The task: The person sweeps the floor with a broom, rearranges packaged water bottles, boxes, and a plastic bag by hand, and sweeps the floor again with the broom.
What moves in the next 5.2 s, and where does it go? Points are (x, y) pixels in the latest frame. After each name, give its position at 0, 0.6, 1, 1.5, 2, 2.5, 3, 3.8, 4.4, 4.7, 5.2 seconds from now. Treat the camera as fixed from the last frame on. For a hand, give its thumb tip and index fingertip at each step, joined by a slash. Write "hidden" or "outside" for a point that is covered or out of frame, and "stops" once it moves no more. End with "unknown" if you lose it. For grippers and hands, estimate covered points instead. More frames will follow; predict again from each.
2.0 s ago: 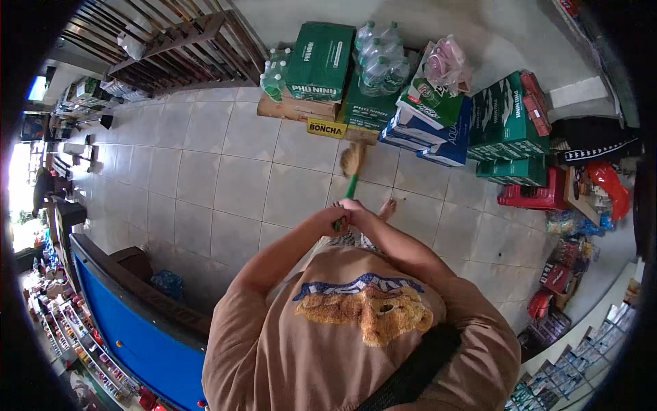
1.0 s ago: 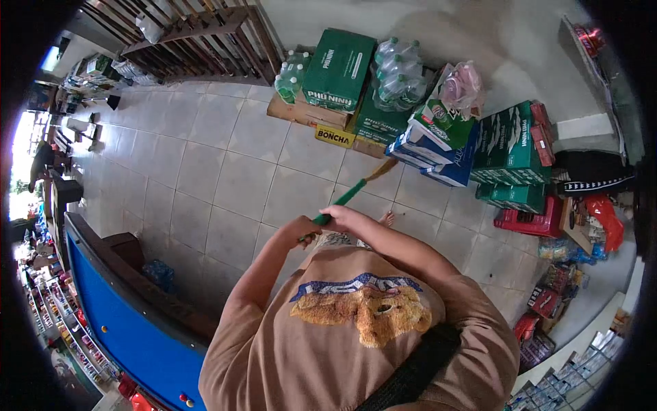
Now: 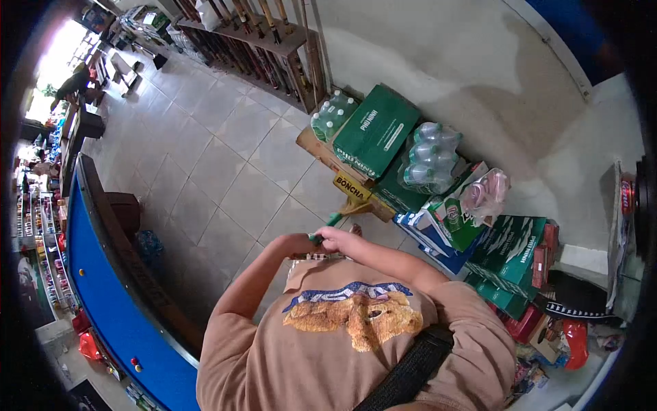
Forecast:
straw broom with green handle: (336, 219) (291, 162) (297, 123) (298, 120) (331, 138) (347, 146) (335, 155) (340, 160) stops
left hand: (327, 252)/(310, 256) (285, 146)/(286, 138) (284, 107)/(285, 101) (318, 119)/(319, 112) (354, 109)/(352, 112) (399, 167)/(396, 169) (379, 169)/(379, 167) (452, 138)/(448, 124) (450, 139)/(442, 128) (448, 147)/(441, 135) (459, 145)/(447, 133)
right hand: (311, 235)/(306, 239) (284, 142)/(279, 145) (288, 115)/(282, 119) (395, 176)/(390, 180) (440, 169)/(440, 174) (446, 174)/(439, 179) (444, 174)/(440, 175) (444, 175)/(436, 180) (442, 178)/(437, 180) (441, 188)/(437, 190) (452, 196)/(450, 198)

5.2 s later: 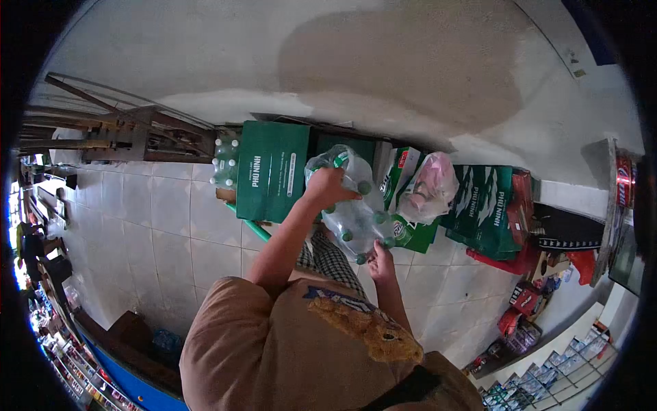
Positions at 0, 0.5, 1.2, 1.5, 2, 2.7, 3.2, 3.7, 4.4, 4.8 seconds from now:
straw broom with green handle: (257, 228) (257, 228) (257, 228) (257, 228) (257, 228) (257, 228) (257, 228) (257, 228) (302, 229) (307, 227)
shrink-wrapped pack of large green-capped water bottles: (352, 206) (337, 214) (190, 186) (172, 174) (194, 161) (208, 161) (208, 160) (215, 160) stops
left hand: (358, 199)/(339, 182) (310, 210)/(286, 216) (158, 211)/(167, 217) (149, 202)/(157, 207) (178, 180)/(188, 185) (198, 181)/(204, 184) (203, 192)/(208, 196) (247, 221)/(250, 221) (301, 231)/(293, 225) (330, 231)/(324, 224)
right hand: (379, 242)/(376, 245) (385, 216)/(386, 217) (194, 154)/(202, 157) (169, 144)/(178, 140) (183, 135)/(193, 129) (197, 135)/(205, 125) (212, 145)/(208, 127) (242, 251)/(245, 248) (340, 244)/(344, 232) (393, 216)/(397, 215)

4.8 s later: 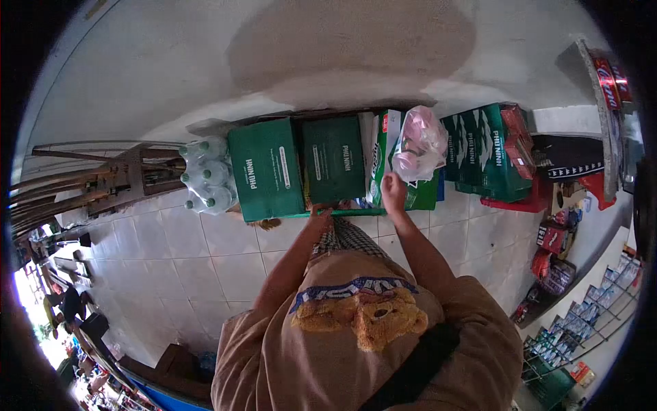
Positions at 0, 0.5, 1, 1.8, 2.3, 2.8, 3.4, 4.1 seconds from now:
clear plastic bag with pink contents: (420, 144) (409, 155) (417, 186) (454, 209) (490, 217) (508, 209) (512, 190) (520, 165)
long reddish-brown carton: (518, 155) (518, 155) (518, 155) (518, 155) (518, 155) (516, 152) (517, 140) (517, 128)
left hand: (330, 209)/(324, 205) (346, 193)/(342, 182) (406, 186)/(404, 166) (456, 203)/(464, 188) (498, 210)/(501, 199) (520, 212)/(517, 205) (525, 190)/(524, 180) (532, 179)/(535, 166)
right hand: (385, 179)/(389, 177) (419, 150)/(426, 141) (425, 182)/(428, 166) (483, 216)/(486, 191) (531, 187)/(536, 174) (532, 171)/(543, 154) (537, 150)/(545, 141) (539, 188)/(548, 172)

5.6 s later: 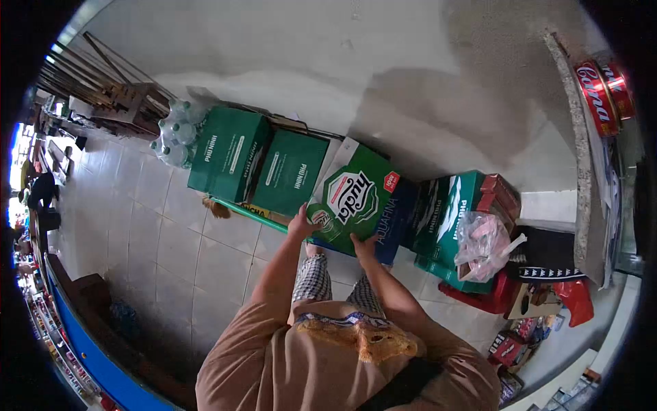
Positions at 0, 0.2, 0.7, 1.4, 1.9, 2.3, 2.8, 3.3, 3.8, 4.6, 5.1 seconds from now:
green Huda beer box: (352, 196) (357, 204) (364, 215) (366, 218) (390, 225) (397, 222) (395, 216) (391, 220) (392, 212) (397, 206) (397, 206)
left hand: (322, 227)/(306, 204) (331, 245)/(317, 227) (347, 223)/(330, 206) (350, 210)/(335, 196) (375, 217)/(362, 199) (386, 210)/(375, 193) (383, 212)/(377, 196) (383, 238)/(381, 238) (367, 240)/(369, 241) (329, 227)/(333, 223) (298, 229)/(282, 235)
right hand: (352, 236)/(373, 229) (368, 242)/(387, 240) (404, 229)/(403, 231) (389, 216)/(393, 211) (406, 229)/(413, 225) (416, 229)/(424, 226) (409, 220)/(417, 217) (405, 237)/(402, 240) (396, 243)/(394, 247) (377, 238)/(374, 236) (323, 262)/(320, 261)

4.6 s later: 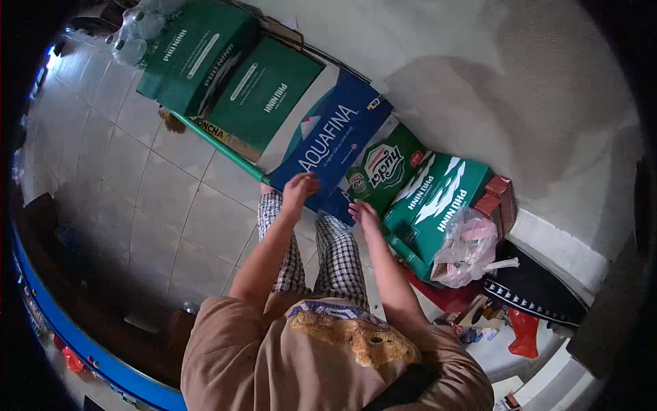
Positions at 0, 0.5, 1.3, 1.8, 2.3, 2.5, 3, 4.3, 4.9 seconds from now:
straw broom with green handle: (216, 144) (199, 135) (175, 208) (179, 264) (129, 246) (149, 253) (179, 287) (152, 246) (267, 318)
left hand: (306, 178)/(310, 174) (261, 168)/(239, 170) (188, 273)/(185, 271) (156, 344)/(149, 332) (149, 291)/(145, 284) (178, 304)/(176, 295) (130, 306)/(130, 305) (133, 313)/(132, 311) (210, 329)/(204, 327)
right hand: (358, 204)/(355, 201) (286, 220)/(282, 218) (271, 254)/(273, 253) (165, 298)/(169, 303) (108, 303)/(107, 302) (121, 294)/(119, 293) (140, 294)/(140, 284) (130, 275)/(129, 274) (232, 291)/(234, 291)

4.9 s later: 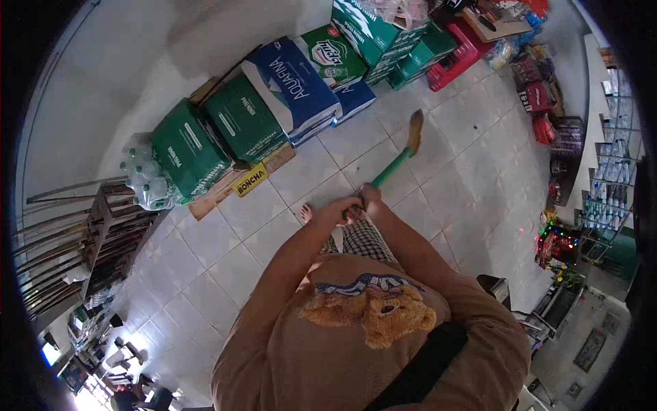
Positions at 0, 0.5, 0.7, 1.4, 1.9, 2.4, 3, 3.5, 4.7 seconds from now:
straw broom with green handle: (392, 167) (348, 171) (376, 162) (425, 109) (446, 98) (432, 104) (484, 98) (478, 114) (471, 124)
left hand: (362, 205)/(355, 207) (371, 208)/(367, 211) (408, 190)/(407, 193) (437, 148)/(434, 151) (443, 118)/(440, 120) (463, 127)/(461, 131) (485, 124)/(483, 127) (477, 139)/(472, 138) (479, 147)/(479, 151)
right hand: (358, 187)/(360, 188) (349, 197)/(349, 203) (388, 185)/(389, 190) (421, 135)/(419, 139) (435, 120)/(434, 119) (435, 135)/(430, 135) (470, 120)/(469, 122) (475, 130)/(469, 132) (449, 143)/(448, 147)

